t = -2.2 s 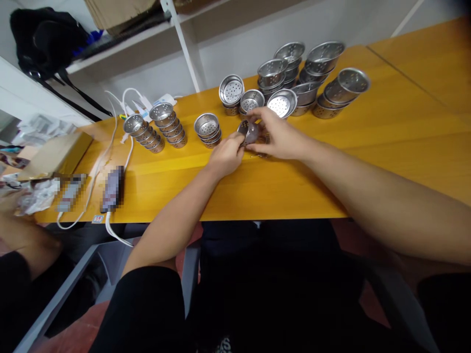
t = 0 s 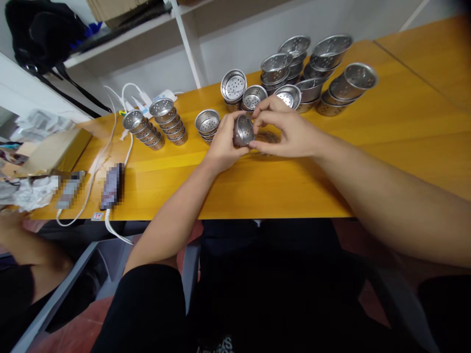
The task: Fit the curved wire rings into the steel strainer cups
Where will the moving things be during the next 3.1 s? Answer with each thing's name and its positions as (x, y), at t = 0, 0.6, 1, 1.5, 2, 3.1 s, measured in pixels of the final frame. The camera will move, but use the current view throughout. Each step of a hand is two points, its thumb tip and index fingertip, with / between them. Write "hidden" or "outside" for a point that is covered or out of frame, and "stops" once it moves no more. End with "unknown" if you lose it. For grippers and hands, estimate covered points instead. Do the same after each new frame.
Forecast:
steel strainer cup: (244, 130) (246, 134) (225, 118) (205, 115) (206, 114) (212, 109)
steel strainer cup: (288, 97) (288, 97) (288, 97) (288, 97) (288, 97) (267, 87)
left hand: (249, 145)/(247, 114) (251, 152)/(248, 124) (243, 127)/(224, 103) (221, 118)/(197, 101) (218, 119)/(197, 101) (232, 126)/(218, 85)
right hand: (245, 152)/(244, 139) (245, 146)/(250, 135) (247, 145)/(255, 136) (244, 155)/(254, 146) (248, 157)/(256, 149) (260, 114)/(256, 109)

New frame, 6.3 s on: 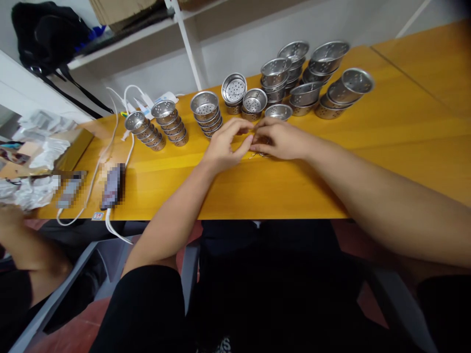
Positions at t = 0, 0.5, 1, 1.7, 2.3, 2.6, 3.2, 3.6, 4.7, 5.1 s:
steel strainer cup: (205, 105) (190, 106) (185, 102) stops
stack of steel strainer cups: (211, 126) (201, 123) stops
steel strainer cup: (278, 113) (278, 113) (274, 121) (247, 125) (237, 133) (240, 137) (242, 137) (231, 136) (237, 137) (239, 142)
steel strainer cup: (254, 101) (254, 101) (254, 101) (254, 101) (254, 101) (254, 101) (254, 101) (254, 101) (260, 111) (240, 122)
left hand: (248, 139)/(251, 129) (235, 142)/(231, 127) (236, 131)/(229, 132) (248, 145)/(240, 121) (248, 149)/(239, 122) (247, 154)/(241, 125) (245, 149)/(235, 132) (236, 147)/(228, 130) (243, 145)/(230, 123) (252, 136)/(240, 104)
right hand: (248, 149)/(251, 147) (251, 150)/(257, 148) (259, 129)/(261, 121) (246, 139)/(245, 137) (245, 148)/(244, 145) (248, 146)/(247, 146) (248, 141)/(256, 137) (258, 131)/(263, 126) (254, 119)/(262, 115) (242, 141)/(235, 123)

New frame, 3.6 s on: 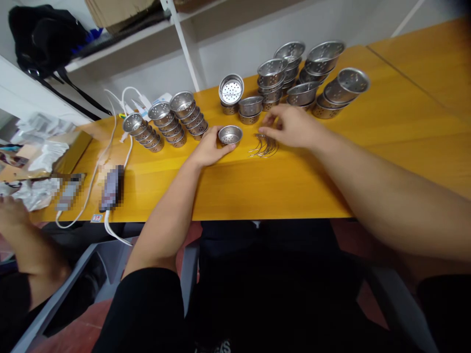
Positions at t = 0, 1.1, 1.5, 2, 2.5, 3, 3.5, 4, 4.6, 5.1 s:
steel strainer cup: (230, 136) (235, 137) (238, 142) (238, 142) (238, 142) (238, 142) (238, 142) (238, 142) hidden hidden
steel strainer cup: (251, 105) (257, 111) (236, 122) (235, 127) (237, 130) (236, 129) (224, 123) (232, 129) stops
left hand: (235, 147)/(226, 130) (242, 145)/(228, 123) (250, 136)/(238, 104) (250, 142)/(241, 108) (249, 145)/(244, 111) (252, 146)/(244, 112) (237, 134)/(221, 98) (235, 144)/(226, 113) (240, 144)/(230, 120) (241, 146)/(229, 115)
right hand: (257, 131)/(262, 126) (253, 119)/(260, 115) (240, 141)/(233, 123) (244, 149)/(232, 126) (242, 145)/(239, 134) (241, 144)/(241, 135) (255, 122)/(255, 112) (265, 136)/(275, 136) (258, 132)/(256, 119) (257, 127)/(253, 124)

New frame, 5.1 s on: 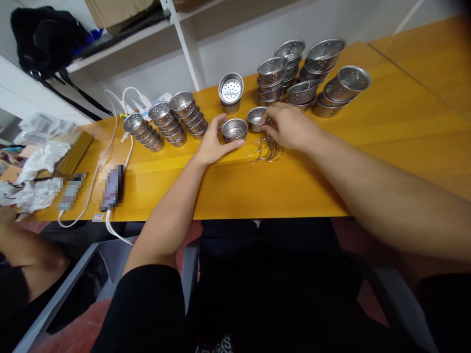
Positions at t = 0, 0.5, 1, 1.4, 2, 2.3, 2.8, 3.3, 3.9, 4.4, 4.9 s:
steel strainer cup: (258, 119) (237, 123) (235, 120) (238, 124) (237, 123) (228, 119) (233, 127) (233, 128) (220, 115) (233, 122) (234, 123)
left hand: (241, 146)/(229, 114) (244, 144)/(238, 105) (242, 142)/(234, 106) (242, 144)/(236, 108) (243, 144)/(235, 109) (237, 139)/(227, 104) (243, 149)/(239, 107) (244, 149)/(240, 109) (227, 128)/(217, 108) (240, 135)/(228, 116) (240, 136)/(229, 119)
right hand: (257, 126)/(253, 123) (242, 143)/(226, 128) (244, 150)/(220, 128) (244, 150)/(224, 134) (242, 152)/(219, 131) (243, 145)/(224, 121) (238, 142)/(239, 135) (238, 140)/(241, 137) (255, 134)/(259, 130) (248, 133)/(247, 119) (240, 139)/(232, 126)

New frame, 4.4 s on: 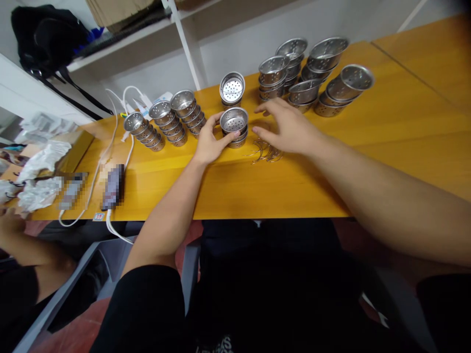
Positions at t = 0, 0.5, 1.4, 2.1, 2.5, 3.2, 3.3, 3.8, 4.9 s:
steel strainer cup: (232, 87) (232, 87) (234, 87) (224, 102) (229, 114) (227, 114) (228, 115) (232, 116) (228, 113)
left hand: (240, 135)/(228, 115) (241, 135)/(230, 119) (241, 137)/(231, 122) (234, 128)/(213, 91) (234, 136)/(223, 96) (232, 136)/(225, 96) (233, 138)/(225, 96) (238, 137)/(233, 97) (230, 130)/(220, 105)
right hand: (249, 133)/(248, 118) (241, 139)/(233, 125) (240, 102)/(238, 104) (230, 121)/(226, 120) (230, 142)/(222, 122) (230, 132)/(234, 128) (230, 132)/(236, 127) (232, 130)/(242, 124) (245, 134)/(254, 126)

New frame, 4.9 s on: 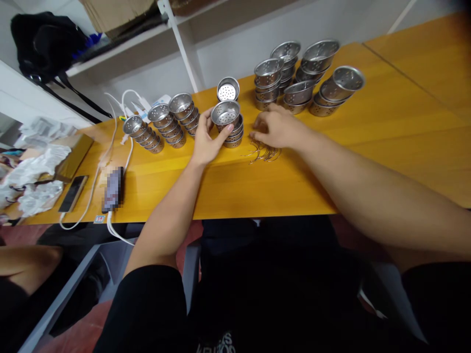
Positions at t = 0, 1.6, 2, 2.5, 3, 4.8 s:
steel strainer cup: (228, 89) (229, 91) (230, 96) (232, 107) (227, 119) hidden
right hand: (243, 134)/(251, 127) (235, 111)/(230, 100) unknown

